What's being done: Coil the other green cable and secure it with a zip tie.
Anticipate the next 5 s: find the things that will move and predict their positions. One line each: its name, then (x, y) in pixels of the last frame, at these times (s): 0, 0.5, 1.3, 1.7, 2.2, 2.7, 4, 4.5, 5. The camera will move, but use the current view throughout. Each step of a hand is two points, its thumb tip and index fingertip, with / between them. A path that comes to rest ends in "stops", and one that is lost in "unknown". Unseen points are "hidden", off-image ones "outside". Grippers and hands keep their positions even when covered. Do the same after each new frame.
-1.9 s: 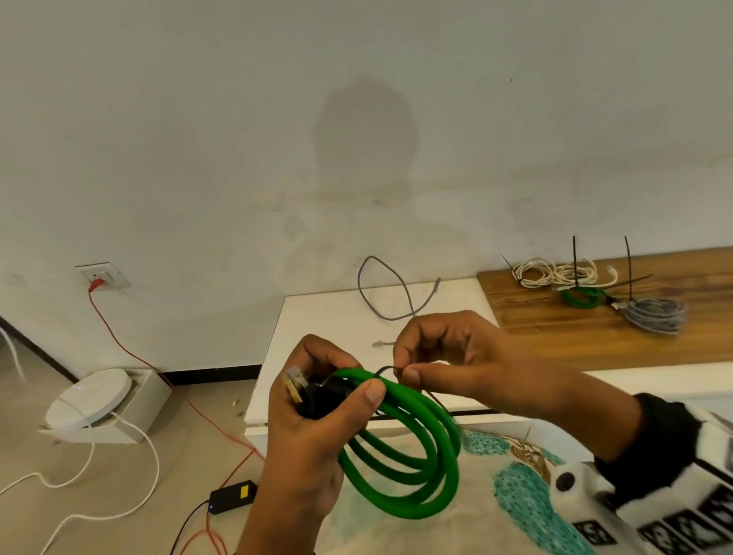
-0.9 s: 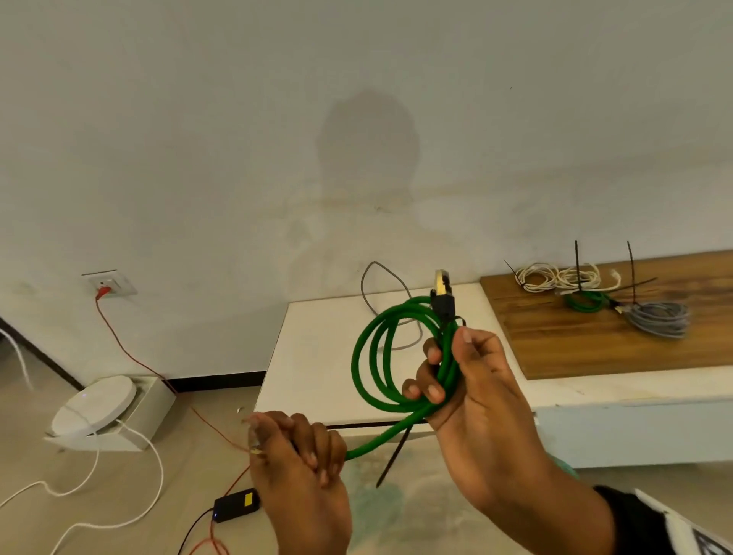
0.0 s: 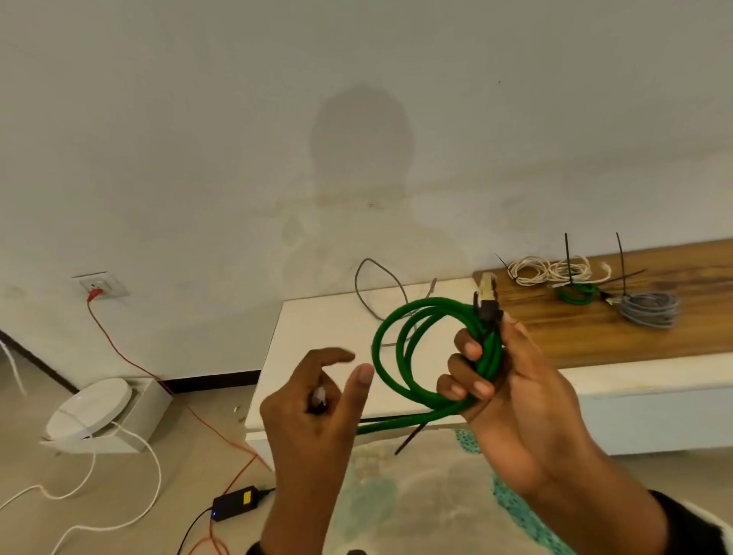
green ethernet cable: (433, 357) (435, 376) (416, 406) (409, 406) (403, 391) (397, 440) (382, 459) (367, 453) (369, 456)
black zip tie: (412, 436) (435, 459) (419, 483) (433, 497) (437, 485) hidden outside (409, 528) (415, 531)
left hand: (374, 370)/(365, 358) (381, 353)/(396, 321) (383, 321)/(411, 334) (370, 319)/(395, 334) (309, 316)/(291, 329) (357, 392)/(351, 382) (350, 435)/(361, 417) (332, 426)/(355, 391) (344, 405)/(337, 386)
right hand: (501, 317)/(475, 319) (487, 316)/(481, 361) (439, 311)/(388, 333) (422, 318)/(387, 334) (439, 315)/(421, 342) (420, 404)/(412, 394) (357, 483)/(369, 396) (360, 439)/(363, 388) (392, 392)/(363, 371)

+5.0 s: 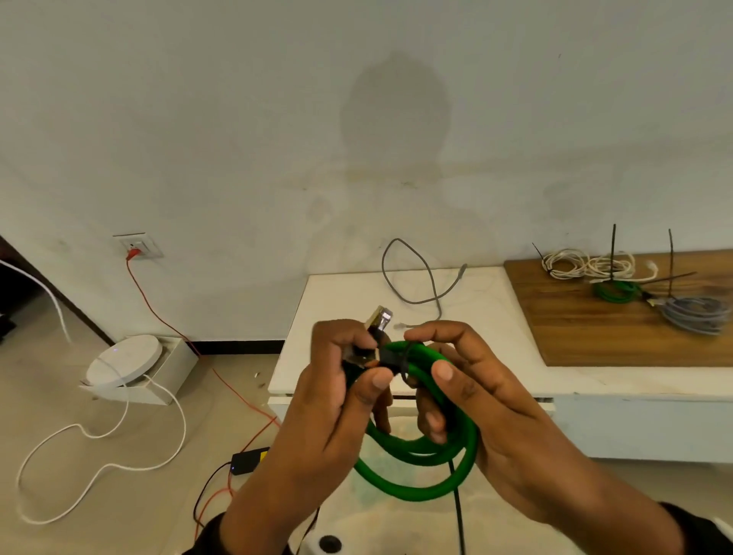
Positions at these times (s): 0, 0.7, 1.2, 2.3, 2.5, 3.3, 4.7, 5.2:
green ethernet cable: (415, 421) (408, 422) (410, 410) (381, 398) (377, 394) (399, 414) (422, 476) (407, 461)
black zip tie: (457, 498) (435, 493) (436, 475) (430, 468) (428, 465) (465, 474) (416, 375) (424, 347)
left hand: (392, 369)/(388, 350) (346, 352)/(358, 349) (326, 361)/(314, 336) (368, 342)/(362, 348) (361, 342)/(350, 352) (411, 340)/(400, 337) (444, 382)/(432, 358) (439, 364)/(441, 388)
right hand: (439, 362)/(411, 339) (445, 350)/(416, 352) (471, 346)/(441, 335) (426, 353)/(406, 348) (420, 348)/(401, 343) (420, 324)/(395, 351) (441, 350)/(430, 348) (452, 319)/(444, 324)

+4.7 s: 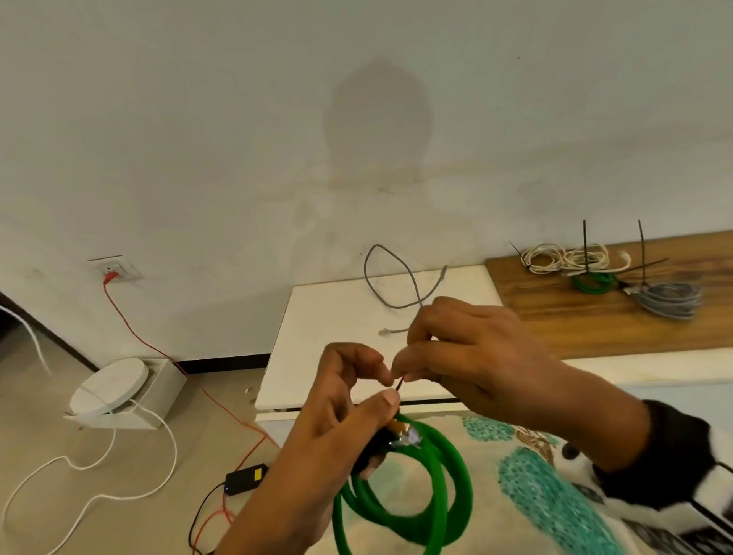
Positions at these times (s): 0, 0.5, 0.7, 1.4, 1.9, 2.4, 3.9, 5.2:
green ethernet cable: (407, 486) (394, 472) (391, 470) (411, 395) (433, 351) (462, 333) (556, 315) (556, 315)
black zip tie: (400, 382) (407, 353) (402, 363) (354, 289) (346, 267) (380, 277) (520, 272) (520, 272)
left hand: (402, 398)/(394, 373) (407, 376)/(410, 400) (410, 388)/(408, 410) (383, 330)/(394, 348) (413, 291)/(426, 305) (450, 285)/(459, 284) unknown
right hand: (403, 364)/(392, 362) (419, 329)/(413, 334) (414, 335)/(404, 342) (416, 331)/(398, 352) (465, 305)/(439, 318) (501, 286)/(486, 309) unknown

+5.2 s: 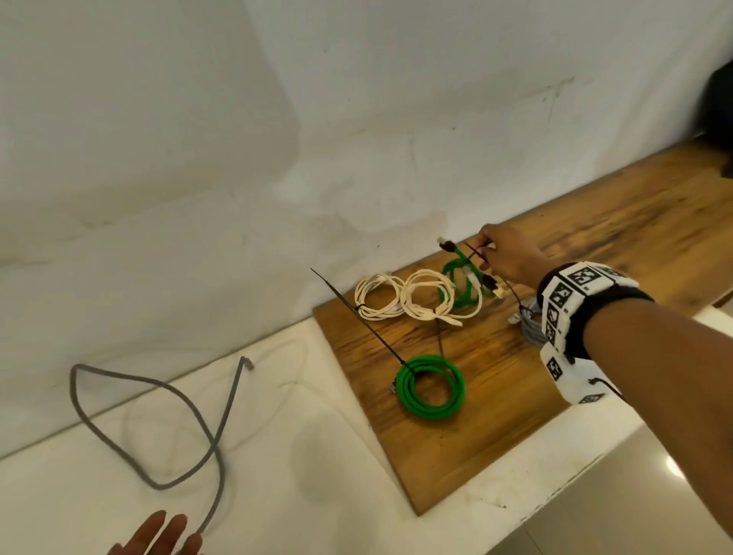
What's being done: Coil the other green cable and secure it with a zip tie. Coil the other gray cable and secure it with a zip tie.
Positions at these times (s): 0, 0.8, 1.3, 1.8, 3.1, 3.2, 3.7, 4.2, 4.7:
green ethernet cable: (429, 387) (429, 387) (432, 379) (435, 344) (429, 347) stops
black zip tie: (361, 319) (361, 319) (365, 319) (379, 293) (356, 303) stops
gray ethernet cable: (160, 433) (160, 433) (160, 433) (160, 433) (160, 433) (164, 437) (143, 440) outside outside

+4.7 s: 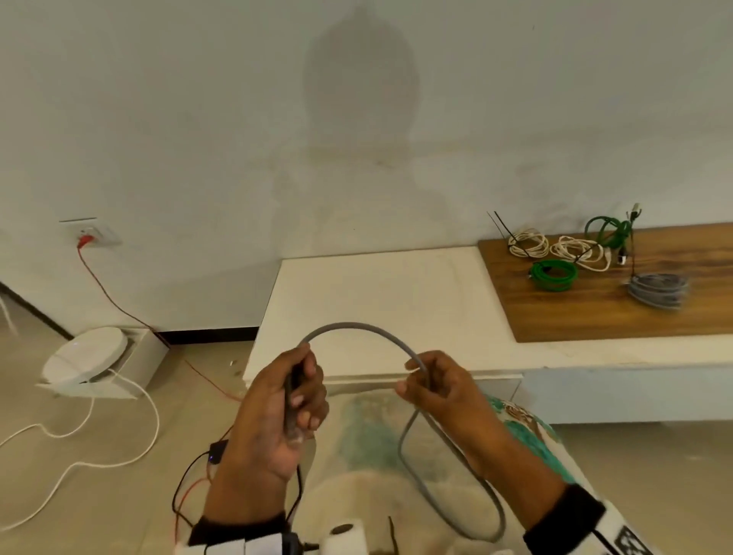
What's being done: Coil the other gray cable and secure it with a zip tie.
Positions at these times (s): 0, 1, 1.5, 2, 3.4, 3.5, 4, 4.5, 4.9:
gray ethernet cable: (407, 383) (370, 361) (347, 383) (284, 321) hidden hidden (301, 314) (286, 311) (282, 309)
left hand: (307, 347)/(309, 376) (398, 392)/(400, 355) (324, 368)/(347, 394) (326, 325)/(302, 232) unknown
right hand: (397, 382)/(404, 373) (390, 429)/(379, 422) (392, 416)/(403, 422) (362, 450)/(375, 467) unknown

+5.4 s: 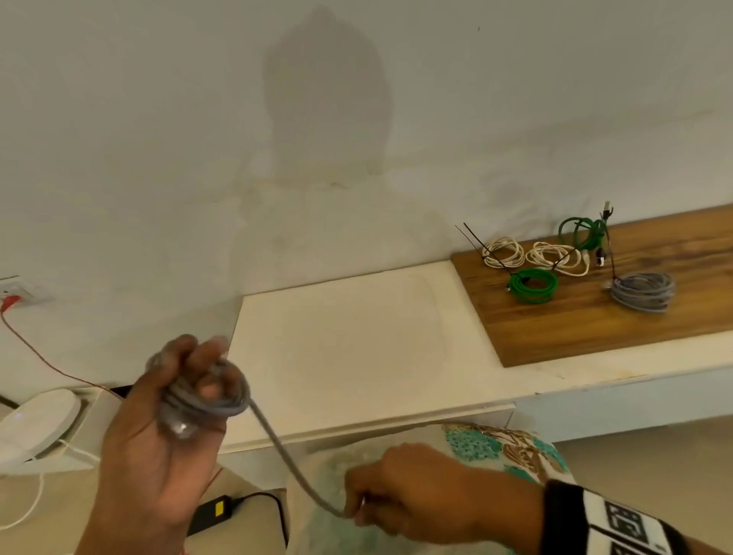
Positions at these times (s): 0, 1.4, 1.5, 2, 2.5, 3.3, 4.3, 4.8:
gray ethernet cable: (206, 391) hidden hidden (330, 344) (328, 455) outside (240, 475) (282, 466)
white zip tie: hidden (442, 327) (449, 339) (391, 283) (317, 387) (273, 469) (340, 464) (328, 529)
right hand: (358, 502)/(346, 500) (438, 312)/(451, 307) (441, 317)/(450, 314) (367, 281)/(354, 276) (341, 399)/(330, 457) (336, 540)/(339, 515) (410, 493)/(382, 498) (316, 535)/(295, 493)

